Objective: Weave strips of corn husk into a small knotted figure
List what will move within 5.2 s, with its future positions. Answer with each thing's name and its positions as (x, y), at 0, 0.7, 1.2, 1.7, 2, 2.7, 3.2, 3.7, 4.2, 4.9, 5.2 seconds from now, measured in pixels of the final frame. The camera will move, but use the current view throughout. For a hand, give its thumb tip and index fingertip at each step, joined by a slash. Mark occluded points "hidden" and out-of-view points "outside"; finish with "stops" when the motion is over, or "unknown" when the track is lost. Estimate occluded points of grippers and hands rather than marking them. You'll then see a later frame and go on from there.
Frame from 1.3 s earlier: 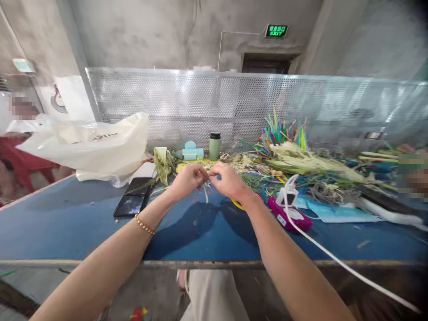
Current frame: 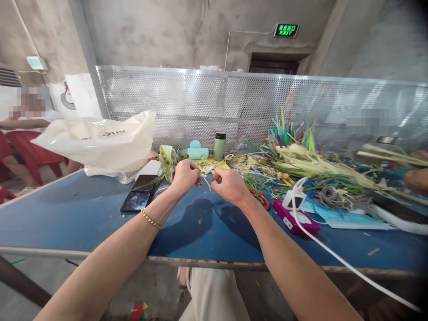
knotted corn husk figure: (204, 178) (208, 180) (204, 181) (207, 180) (206, 179) (207, 179) (207, 185) (205, 186) (203, 187) (202, 184) (205, 184)
left hand: (198, 174)/(200, 173) (208, 171)/(206, 170) (203, 175)/(202, 173) (206, 174)/(204, 171) (204, 174)/(201, 169) (202, 171)/(201, 170) (209, 178)/(210, 180) (210, 178)/(209, 182) (207, 181)/(207, 181) (209, 181)/(205, 175) (209, 181)/(209, 177)
right hand: (216, 182)/(215, 184) (218, 184)/(215, 185) (212, 180)/(212, 183) (212, 171)/(213, 174) (213, 173)/(216, 174) (211, 174)/(213, 178) (211, 174)/(210, 176) (208, 175)/(207, 173) (208, 182)/(208, 183) stops

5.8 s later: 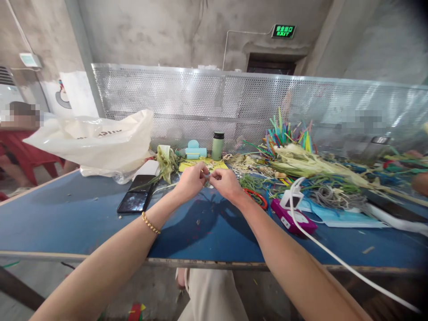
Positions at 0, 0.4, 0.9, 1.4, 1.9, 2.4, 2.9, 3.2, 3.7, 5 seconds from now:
knotted corn husk figure: (207, 178) (206, 178) (203, 184) (206, 182) (209, 182) (206, 183) (207, 187) (209, 188) (209, 185) (223, 192)
left hand: (203, 180)/(209, 176) (208, 179)/(205, 183) (213, 180)/(203, 184) (202, 179)/(201, 184) (195, 182)/(199, 184) (201, 179)/(199, 182) (207, 181)/(206, 184) (208, 182)/(206, 185) (209, 177)/(208, 179) (217, 186)/(216, 189)
right hand: (211, 179)/(209, 182) (210, 176)/(208, 179) (208, 178)/(207, 180) (214, 177)/(212, 182) (223, 174)/(222, 177) (215, 177)/(215, 179) (209, 181)/(210, 184) (209, 179)/(207, 181) (209, 175)/(207, 177) (224, 190)/(226, 198)

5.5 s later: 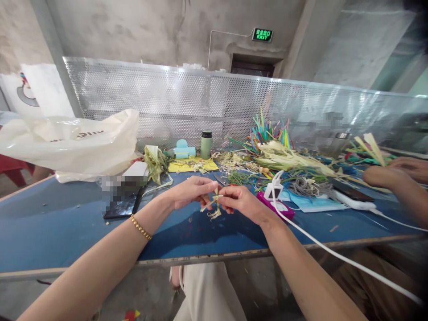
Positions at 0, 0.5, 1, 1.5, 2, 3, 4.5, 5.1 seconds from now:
knotted corn husk figure: (215, 200) (213, 207) (208, 197) (209, 190) (190, 164) (194, 170) stops
scissors with red and yellow handles: (236, 194) (236, 194) (236, 194) (233, 193) (232, 194) (225, 199) (224, 194) (223, 193)
left hand: (221, 185)/(222, 197) (218, 207)/(214, 211) (208, 198)/(208, 200) (206, 189)/(208, 190) (186, 164)/(187, 163) (194, 169)/(190, 172) (197, 175)/(200, 170) (197, 173)/(196, 174)
right hand: (217, 199)/(223, 206) (216, 207)/(217, 212) (214, 198)/(211, 197) (235, 197)/(237, 195) (233, 199)/(232, 189) (214, 205)/(218, 195) (214, 193)/(216, 191) (214, 195)/(216, 190)

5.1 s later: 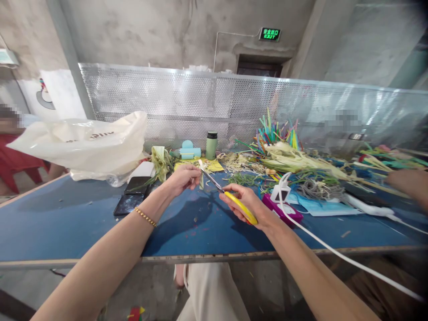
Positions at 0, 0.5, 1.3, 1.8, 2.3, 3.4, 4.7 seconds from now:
knotted corn husk figure: (202, 173) (203, 189) (203, 189) (190, 182) (183, 162) (214, 173) (212, 170)
scissors with red and yellow handles: (229, 194) (230, 196) (218, 173) (223, 187) hidden (218, 200) (218, 200)
left hand: (203, 174)/(202, 175) (202, 176)/(203, 175) (201, 188)/(201, 189) (187, 181)/(185, 182) (185, 164)/(182, 166) (214, 178)/(212, 182) (217, 174)/(210, 174)
right hand: (219, 196)/(221, 192) (219, 197)/(223, 194) (212, 172)/(217, 168) (213, 193)/(215, 187) unknown

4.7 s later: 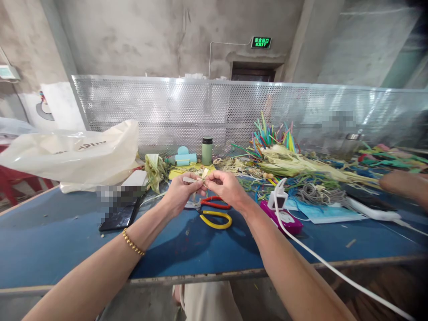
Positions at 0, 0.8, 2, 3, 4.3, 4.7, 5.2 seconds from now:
knotted corn husk figure: (203, 177) (202, 177) (202, 179) (208, 187) (185, 175) (179, 164) (174, 163)
scissors with red and yellow handles: (210, 210) (210, 210) (210, 210) (210, 210) (205, 210) (202, 207) (216, 176)
left hand: (207, 182)/(201, 182) (207, 180)/(203, 180) (207, 183)/(202, 181) (211, 190)/(207, 189) (191, 176)/(189, 173) (185, 168)/(183, 167) (178, 163)/(177, 165)
right hand: (206, 182)/(206, 186) (207, 178)/(208, 184) (210, 171)/(210, 178) (208, 173)/(212, 186) (207, 214)/(201, 201) (205, 210)/(198, 194) (207, 179)/(209, 173)

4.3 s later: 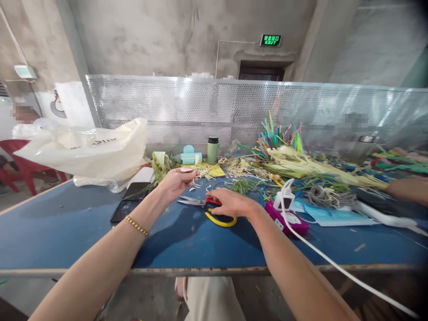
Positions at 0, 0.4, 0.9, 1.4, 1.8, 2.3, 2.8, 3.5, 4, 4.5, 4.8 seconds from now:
knotted corn husk figure: (192, 173) (187, 162) (182, 161) (190, 168) (191, 168) (190, 169) (181, 163) (184, 167) (191, 169) (192, 170) (180, 161)
scissors with red and yellow handles: (211, 208) (208, 204) (224, 174) (218, 185) (218, 184) (217, 185) (220, 184) (221, 195) (219, 199) (222, 198) (220, 182)
left hand: (198, 174)/(196, 171) (192, 167)/(190, 165) (185, 161)/(184, 163) (195, 169)/(193, 172) (195, 170)/(193, 172) (194, 171)/(193, 173) (186, 164)/(184, 162) (189, 166)/(186, 165) (197, 171)/(196, 169) (197, 169)/(196, 170) (183, 159)/(181, 161)
right hand: (213, 212)/(207, 199) (210, 208)/(203, 192) (214, 177)/(215, 172) (207, 190)/(207, 184) (207, 191)/(207, 185) (206, 192)/(206, 185) (209, 184)/(214, 183) (218, 195)/(224, 195) (218, 200)/(223, 197) (222, 201)/(222, 199) (217, 189)/(214, 181)

